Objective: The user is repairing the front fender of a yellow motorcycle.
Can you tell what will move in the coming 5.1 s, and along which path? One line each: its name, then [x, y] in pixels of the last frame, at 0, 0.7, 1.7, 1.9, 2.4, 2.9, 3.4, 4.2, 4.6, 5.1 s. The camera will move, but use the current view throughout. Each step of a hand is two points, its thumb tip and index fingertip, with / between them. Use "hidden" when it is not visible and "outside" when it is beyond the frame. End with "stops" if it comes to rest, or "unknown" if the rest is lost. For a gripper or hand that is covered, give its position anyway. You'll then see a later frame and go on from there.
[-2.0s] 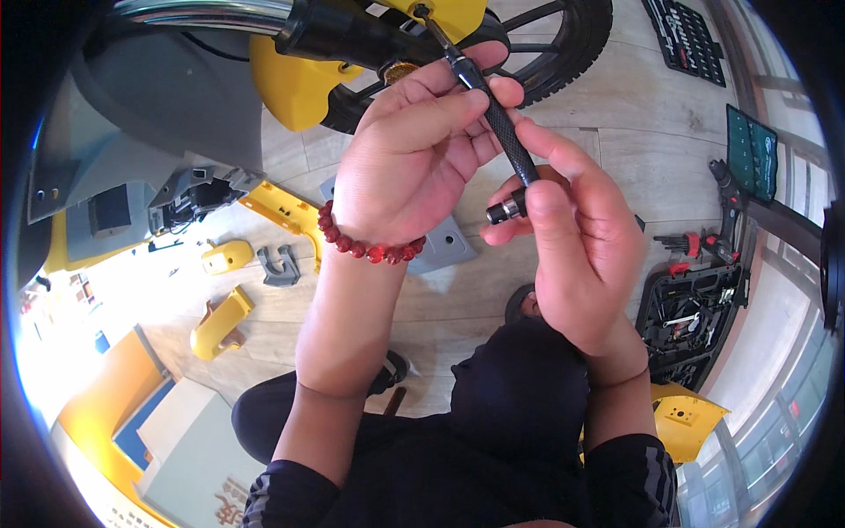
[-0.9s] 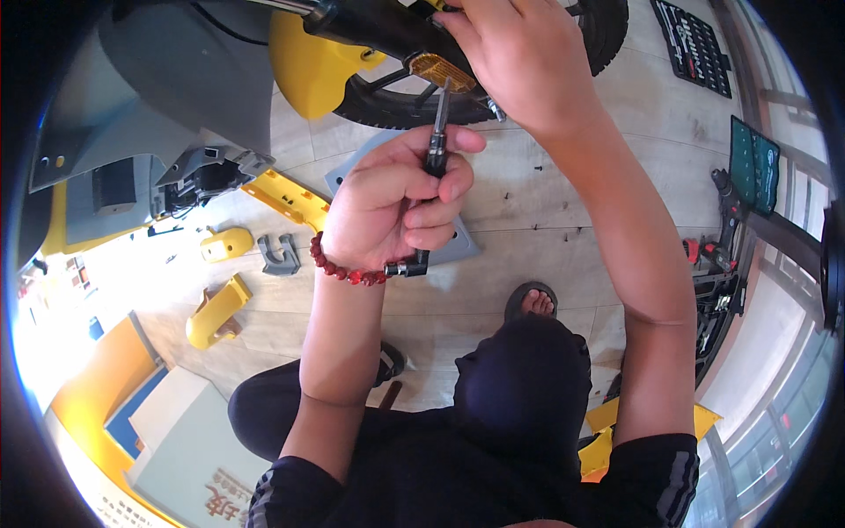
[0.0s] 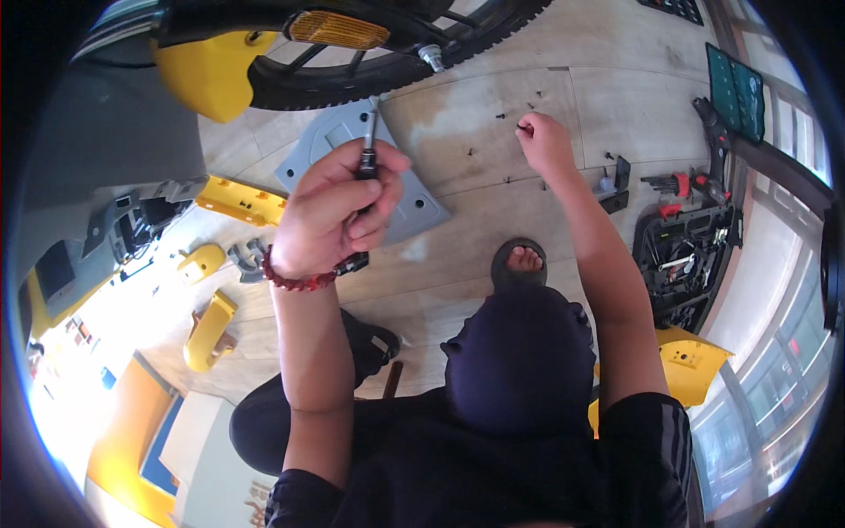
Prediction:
black L-shaped socket wrench with screwdriver bit: [366, 185] [245, 161] [261, 157] [265, 147] [262, 132] [261, 110] [260, 116] [406, 404] outside hidden
yellow front fender: [218, 69] outside outside outside outside outside outside outside stops
left hand: [370, 187]/[395, 162] [208, 113]/[223, 107] [217, 121]/[239, 114] [223, 119]/[246, 112] [216, 104]/[234, 102] [220, 90]/[240, 85] [222, 91]/[237, 80] [399, 358]/[419, 383] unknown

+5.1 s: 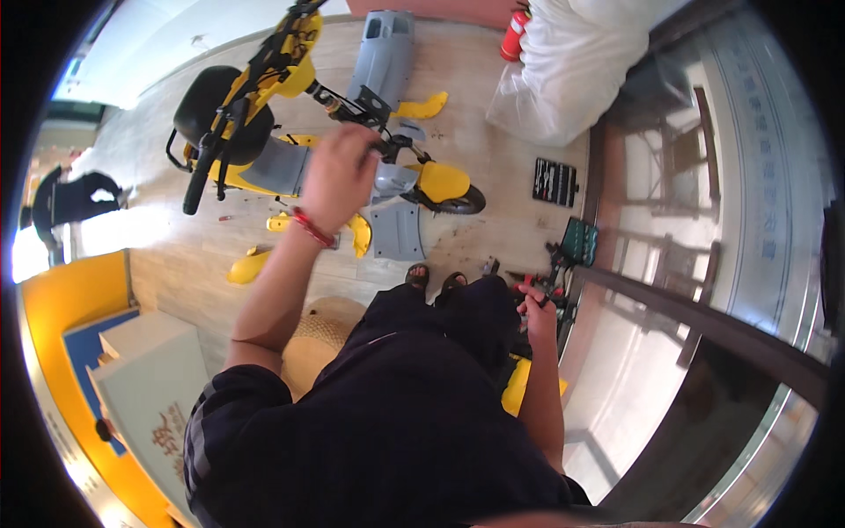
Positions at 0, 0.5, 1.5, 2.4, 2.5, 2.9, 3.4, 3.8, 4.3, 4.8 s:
black L-shaped socket wrench with screwdriver bit: [535, 294] [546, 180] [495, 177] [467, 203] [467, 206] [468, 214] [471, 221] [467, 230] [469, 180] [459, 176]
yellow front fender: [442, 181] [442, 181] [442, 181] [437, 181] [436, 183] [432, 189] [429, 198] stops
left hand: [371, 162]/[373, 145] [251, 161]/[233, 156] [396, 178]/[384, 172] [381, 190]/[363, 187] [378, 191]/[360, 189] [376, 192]/[357, 193] [438, 209]/[424, 200] [449, 210]/[412, 202] [449, 214]/[411, 202] [454, 208]/[413, 200]
right hand: [526, 296]/[520, 290] [540, 181]/[531, 178] [492, 182]/[486, 179] [468, 204]/[463, 192] [467, 205]/[462, 194] [466, 211]/[461, 203] [467, 220]/[460, 210] [465, 230]/[456, 218] [471, 183]/[468, 182] [463, 174]/[460, 174]

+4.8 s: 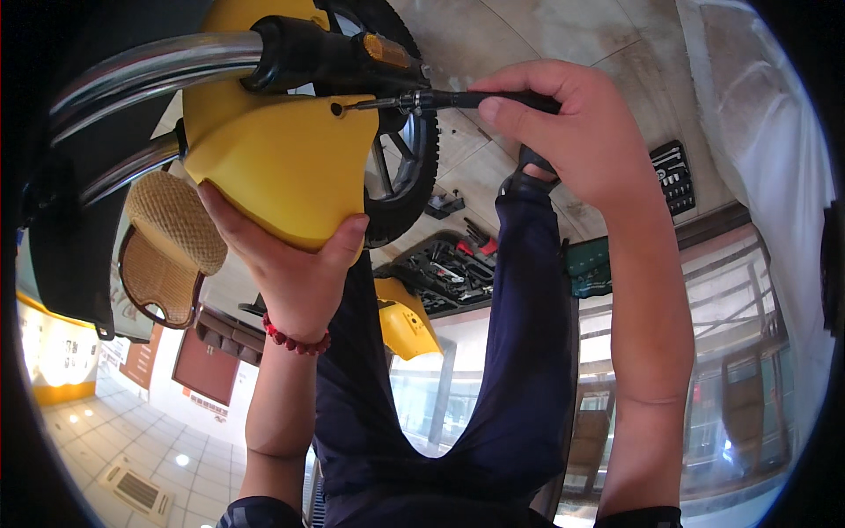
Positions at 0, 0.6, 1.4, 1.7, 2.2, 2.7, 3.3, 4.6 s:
black L-shaped socket wrench with screwdriver bit: [469, 99] [454, 94] [447, 82] [439, 85] [442, 81] [449, 70] [455, 69] [457, 60]
left hand: [361, 221]/[207, 182] [357, 219]/[204, 187] [454, 242]/[434, 190] [419, 108]/[460, 99] [392, 83]/[435, 72] [396, 67]/[434, 58] [403, 74]/[427, 59] [413, 68]/[423, 51]
right hand: [491, 111]/[480, 90] [472, 97]/[463, 85] [465, 79]/[460, 89] [468, 92]/[470, 87] [472, 101]/[479, 70] [503, 53]/[513, 97] [502, 63]/[489, 52] [558, 39]/[504, 28]

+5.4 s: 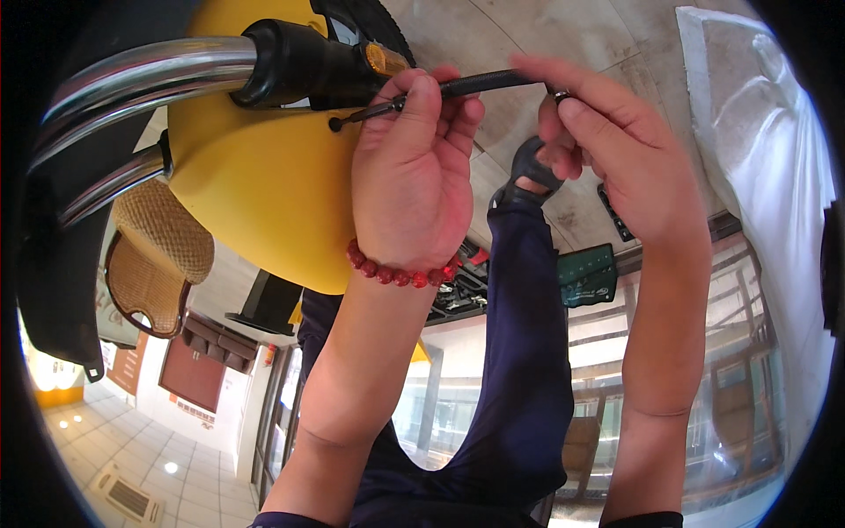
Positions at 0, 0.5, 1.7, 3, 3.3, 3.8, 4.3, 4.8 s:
black L-shaped socket wrench with screwdriver bit: [465, 86] [468, 89] [467, 89] [470, 101] [470, 84] [474, 105] [473, 186] [471, 242]
left hand: [420, 87]/[422, 69] [421, 76]/[430, 67] [446, 89]/[436, 67] [445, 99]/[437, 77] [442, 88]/[437, 70] [444, 88]/[441, 74] [443, 120]/[448, 88] [512, 243]/[505, 214]
right hand: [565, 106]/[522, 79] [563, 80]/[531, 61] [555, 66]/[511, 58] [554, 74]/[527, 77] [554, 59]/[513, 51] [544, 62]/[533, 12] [371, 109]/[392, 97] [358, 123]/[374, 120]

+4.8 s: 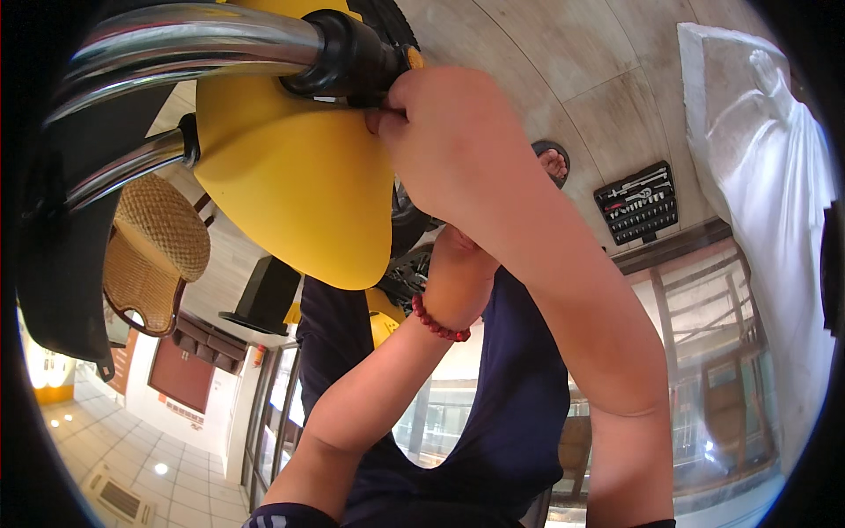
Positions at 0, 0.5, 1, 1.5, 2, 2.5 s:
black L-shaped socket wrench with screwdriver bit: [483, 241] [477, 278] [433, 319] [414, 326] [391, 328] [389, 332]
left hand: [519, 243]/[514, 215] [483, 285]/[485, 269] [426, 314]/[429, 301] [410, 325]/[412, 313] [396, 329]/[397, 319] [394, 333]/[395, 323]
right hand: [387, 122]/[399, 120] [378, 112]/[397, 120] [386, 112]/[391, 103] [389, 113]/[402, 113] [394, 109]/[407, 107] [405, 102]/[409, 104]

